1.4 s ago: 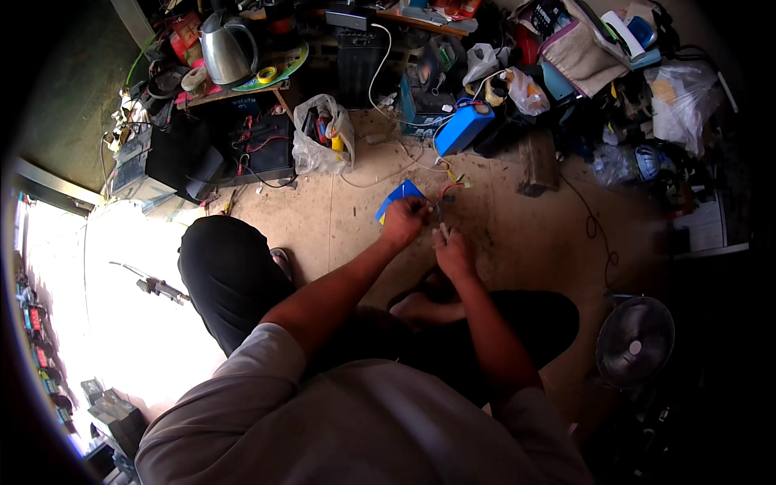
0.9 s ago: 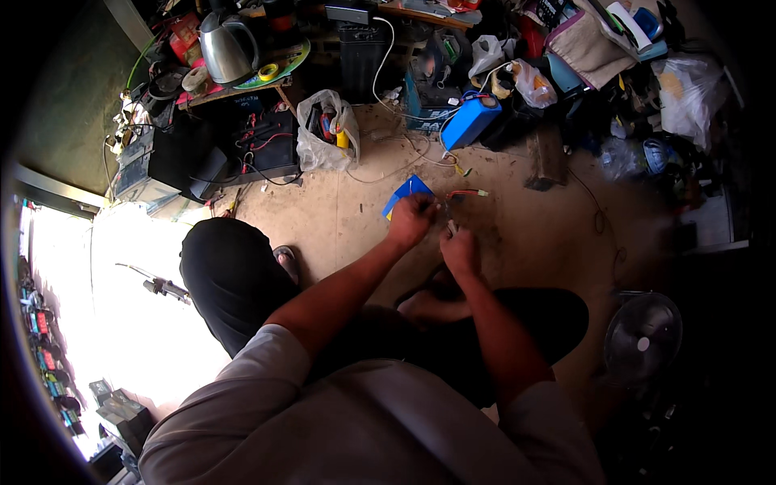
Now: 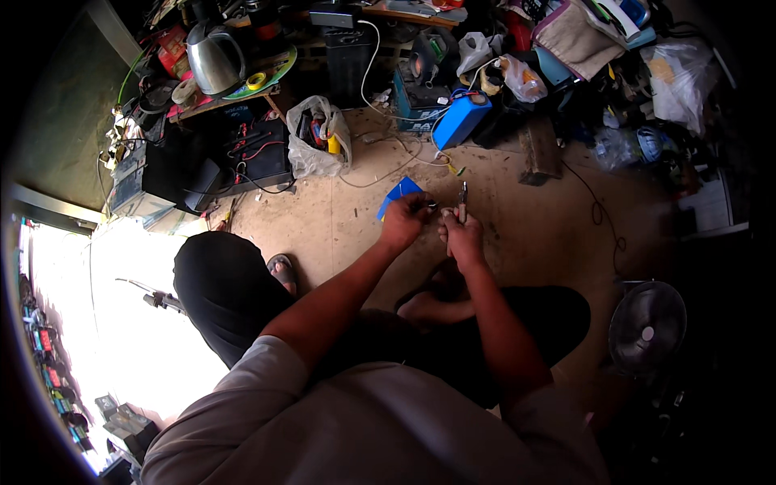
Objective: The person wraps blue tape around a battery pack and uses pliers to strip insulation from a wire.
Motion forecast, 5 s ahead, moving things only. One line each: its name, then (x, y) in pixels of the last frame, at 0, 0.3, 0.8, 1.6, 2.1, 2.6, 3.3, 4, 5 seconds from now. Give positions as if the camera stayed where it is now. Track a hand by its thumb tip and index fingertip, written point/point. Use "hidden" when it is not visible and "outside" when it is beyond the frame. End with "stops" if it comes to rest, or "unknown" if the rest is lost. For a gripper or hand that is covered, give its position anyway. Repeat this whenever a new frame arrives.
pliers with orange handles: (462, 209) (454, 199) (453, 198) (463, 207) (464, 200) (488, 186) (470, 231) hidden hidden
short red wire with connector: (434, 207) (429, 207) (428, 205) (429, 205) (433, 205) (454, 179) (151, 219) (276, 358) hidden
left hand: (429, 210)/(431, 203) (426, 212)/(428, 206) (428, 211)/(430, 207) (426, 208)/(426, 207) (423, 213)/(428, 205) (453, 216)/(450, 172) (159, 238)/(163, 227) (266, 361)/(270, 365) (181, 300)/(200, 290)
right hand: (444, 212)/(443, 216) (434, 204)/(435, 206) (434, 204)/(435, 207) (449, 209)/(452, 208) (454, 206)/(457, 208) (464, 185)/(465, 177) (473, 176)/(443, 168) (398, 124)/(377, 124) (544, 137)/(525, 125)

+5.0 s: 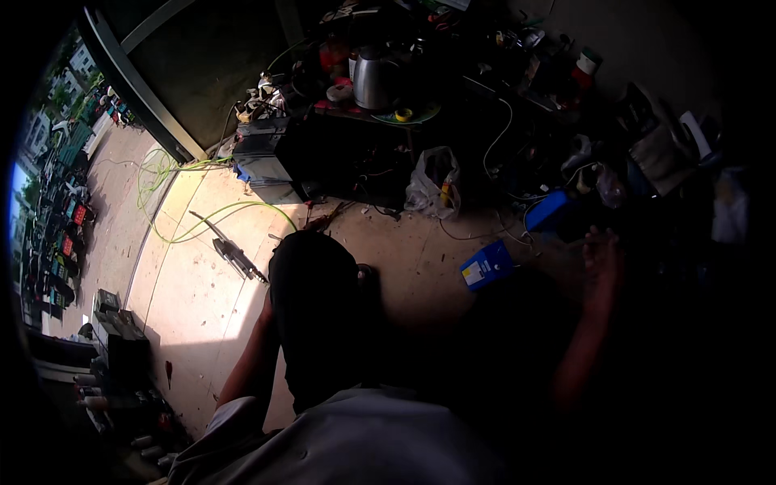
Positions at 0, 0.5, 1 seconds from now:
left hand: (281, 251)/(298, 254) (266, 256)/(287, 257) (247, 260)/(269, 259)
right hand: (616, 239)/(606, 227) (553, 319)/(545, 317) (554, 293)/(546, 294)

